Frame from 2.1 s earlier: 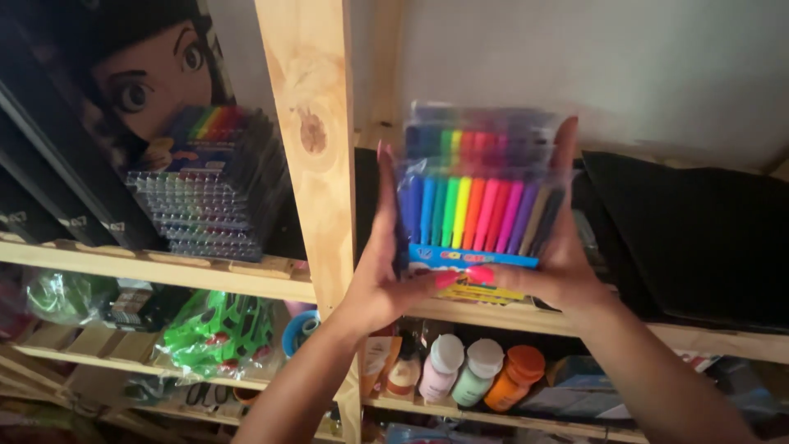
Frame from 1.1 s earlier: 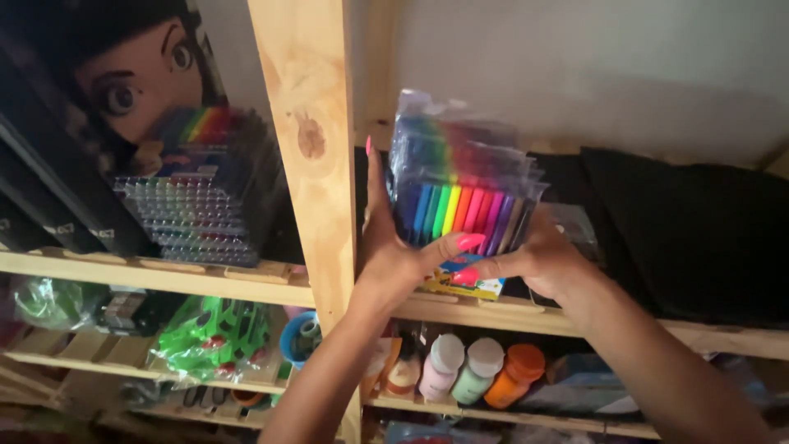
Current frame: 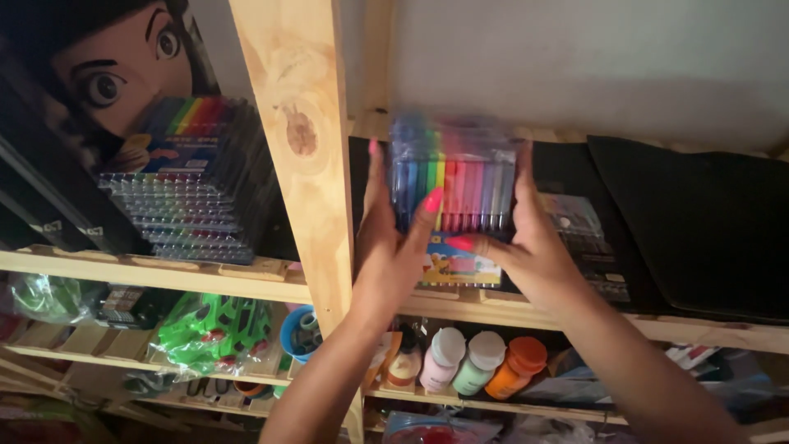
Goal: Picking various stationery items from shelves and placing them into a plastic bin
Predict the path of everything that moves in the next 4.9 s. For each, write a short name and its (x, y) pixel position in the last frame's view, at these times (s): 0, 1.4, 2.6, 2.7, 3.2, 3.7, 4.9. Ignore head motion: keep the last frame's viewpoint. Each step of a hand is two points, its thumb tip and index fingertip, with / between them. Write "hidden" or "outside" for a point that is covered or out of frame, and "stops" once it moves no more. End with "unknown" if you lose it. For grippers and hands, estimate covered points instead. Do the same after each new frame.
bunch of colored marker packs: (452, 200) (447, 201) (449, 208) (450, 206) (442, 208) (447, 203) (446, 216)
left hand: (434, 198)/(369, 144) (388, 282)/(417, 215) (418, 291)/(415, 244) (421, 289)/(418, 249) (423, 290)/(417, 265) (419, 286)/(427, 239) (406, 312)/(414, 267)
right hand: (461, 238)/(529, 140) (461, 286)/(485, 225) (495, 289)/(488, 243) (498, 287)/(481, 252) (493, 291)/(474, 268) (493, 295)/(474, 262) (468, 316)/(472, 279)

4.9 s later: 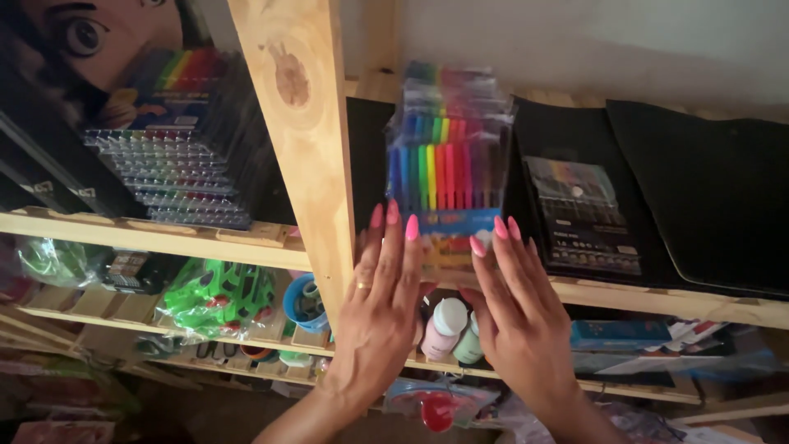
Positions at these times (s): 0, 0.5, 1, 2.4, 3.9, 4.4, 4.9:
bunch of colored marker packs: (449, 179) (451, 172) (455, 161) (454, 167) (457, 173) (459, 163) (460, 166)
left hand: (405, 278)/(413, 231) (421, 267)/(432, 222) (414, 208)/(397, 153) (454, 246)/(411, 180) (429, 262)/(409, 211) (458, 274)/(418, 206) (454, 281)/(427, 222)
right hand: (468, 283)/(474, 244) (476, 262)/(480, 235) (464, 237)/(503, 166) (475, 254)/(491, 209) (480, 264)/(488, 236) (487, 262)/(487, 219) (505, 263)/(497, 228)

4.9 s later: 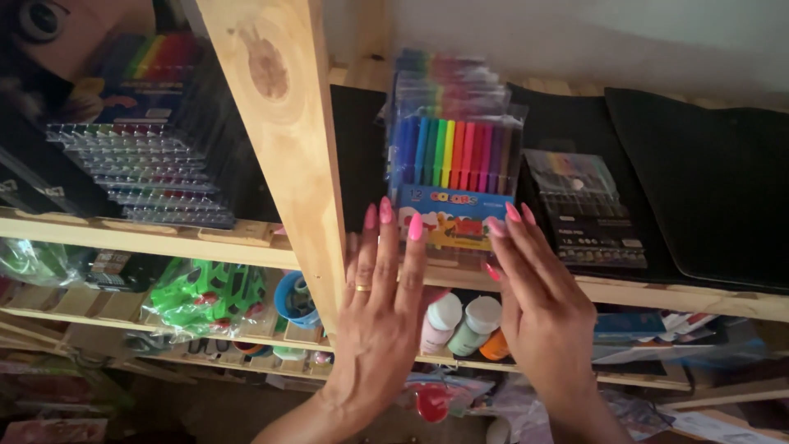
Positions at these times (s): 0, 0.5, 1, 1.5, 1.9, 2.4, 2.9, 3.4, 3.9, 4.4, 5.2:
black pack of fineliner pens: (583, 208) (583, 208) (583, 208) (583, 208) (583, 208) (583, 190) (568, 201) (566, 213) hidden hidden hidden
left hand: (449, 282)/(420, 223) (439, 283)/(422, 232) (446, 271)/(419, 217) (427, 279)/(427, 240) (447, 281)/(420, 233) (480, 298)/(465, 253) (512, 297)/(523, 258) (527, 324)/(532, 278) outside outside unknown
right hand: (501, 264)/(494, 228) (508, 244)/(495, 222) (506, 230)/(494, 208) (501, 254)/(506, 226) (479, 259)/(492, 236) (538, 255)/(563, 212) (538, 261)/(527, 237) (552, 342)/(568, 286) outside/(436, 427) outside unknown

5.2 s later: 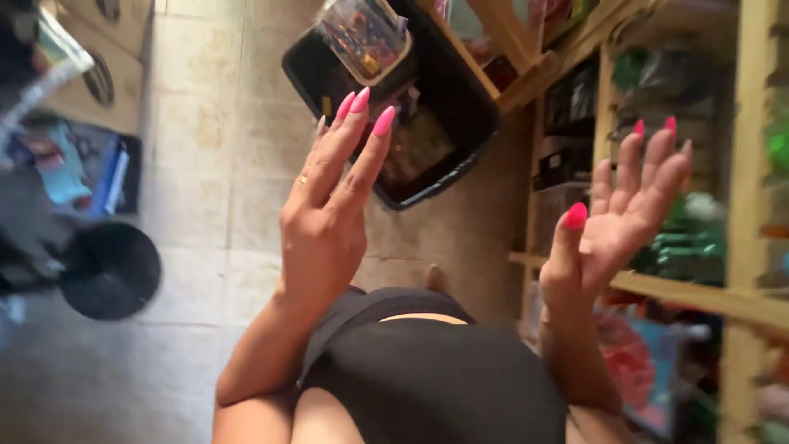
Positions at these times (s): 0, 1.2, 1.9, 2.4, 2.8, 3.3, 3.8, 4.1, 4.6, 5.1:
beige plastic tray: (366, 39) (366, 39) (373, 41) outside outside (435, 52) (498, 247) (553, 401) outside outside
stationery packet with red sharpener and pink eraser: hidden outside (368, 26) outside outside (463, 41) (535, 265) outside outside outside
stationery packet with red pencil and yellow eraser: hidden hidden (346, 38) outside outside (432, 7) (516, 208) (571, 365) outside outside
left hand: (347, 162)/(386, 122) outside (353, 61)/(346, 57) outside outside (388, 37)/outside (466, 226)/(542, 178) (530, 391)/(597, 333) outside outside
right hand: (574, 212)/(684, 157) outside (387, 0)/(387, 1) outside (456, 10)/(457, 12) (485, 40)/(542, 20) (540, 273)/(613, 310) outside outside outside

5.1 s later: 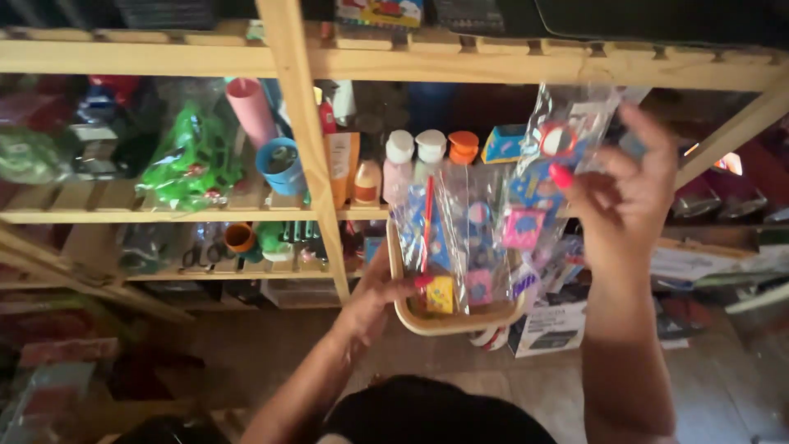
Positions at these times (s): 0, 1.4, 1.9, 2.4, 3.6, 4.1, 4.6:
beige plastic tray: (456, 265) (534, 128) (542, 116) (548, 122) (526, 129) (522, 130) (531, 104)
stationery packet with red sharpener and pink eraser: (545, 173) outside outside outside hidden hidden hidden
stationery packet with red pencil and yellow eraser: (432, 241) (517, 98) (528, 85) (556, 59) outside outside outside
stationery packet with yellow pencil and blue ruler: hidden hidden hidden hidden (497, 116) (496, 116) (505, 85)
stationery packet with blue sharpener and pink eraser: (478, 241) (546, 124) (553, 111) hidden (539, 116) (535, 117) (545, 86)
left hand: (422, 290)/(418, 226) (500, 149)/(481, 120) (513, 138)/(489, 104) (518, 141)/(491, 105) (491, 147)/(467, 112) (485, 151)/(468, 123) (500, 121)/(475, 92)
right hand: (558, 167)/(627, 110) outside (555, 82)/(557, 63) (549, 113)/(567, 66) outside outside (545, 78)/(558, 47)

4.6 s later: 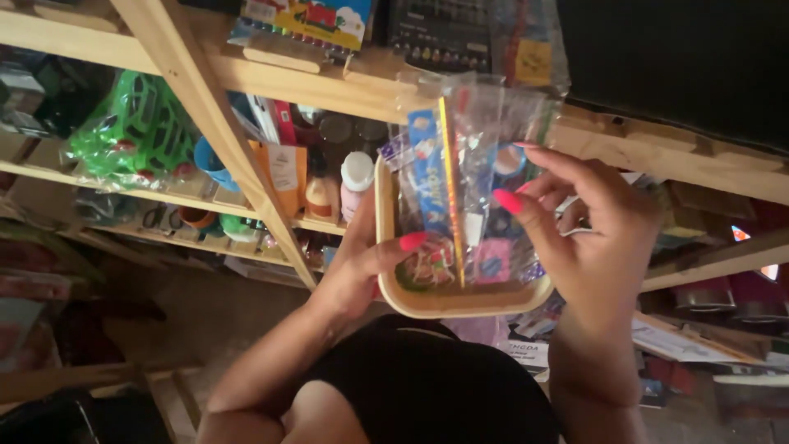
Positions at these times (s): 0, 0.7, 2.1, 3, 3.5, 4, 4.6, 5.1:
beige plastic tray: (464, 234) (479, 233) (424, 224) (434, 207) (440, 213) (411, 209) (405, 203) (413, 216)
stationery packet with yellow pencil and blue ruler: (441, 187) (506, 171) outside outside stops
stationery packet with blue sharpener and pink eraser: (503, 197) hidden (451, 196) (474, 155) (532, 115) outside outside outside
left hand: (417, 243)/(415, 172) (430, 242)/(421, 167) (375, 219)/(382, 149) (383, 227)/(358, 139) (382, 231)/(372, 157) (357, 214)/(346, 155) (351, 213)/(335, 157) (358, 211)/(343, 160)
right hand: (500, 191)/(527, 154) (535, 189)/(596, 139) outside (470, 212)/(540, 92) (544, 115)/(621, 33) outside outside outside

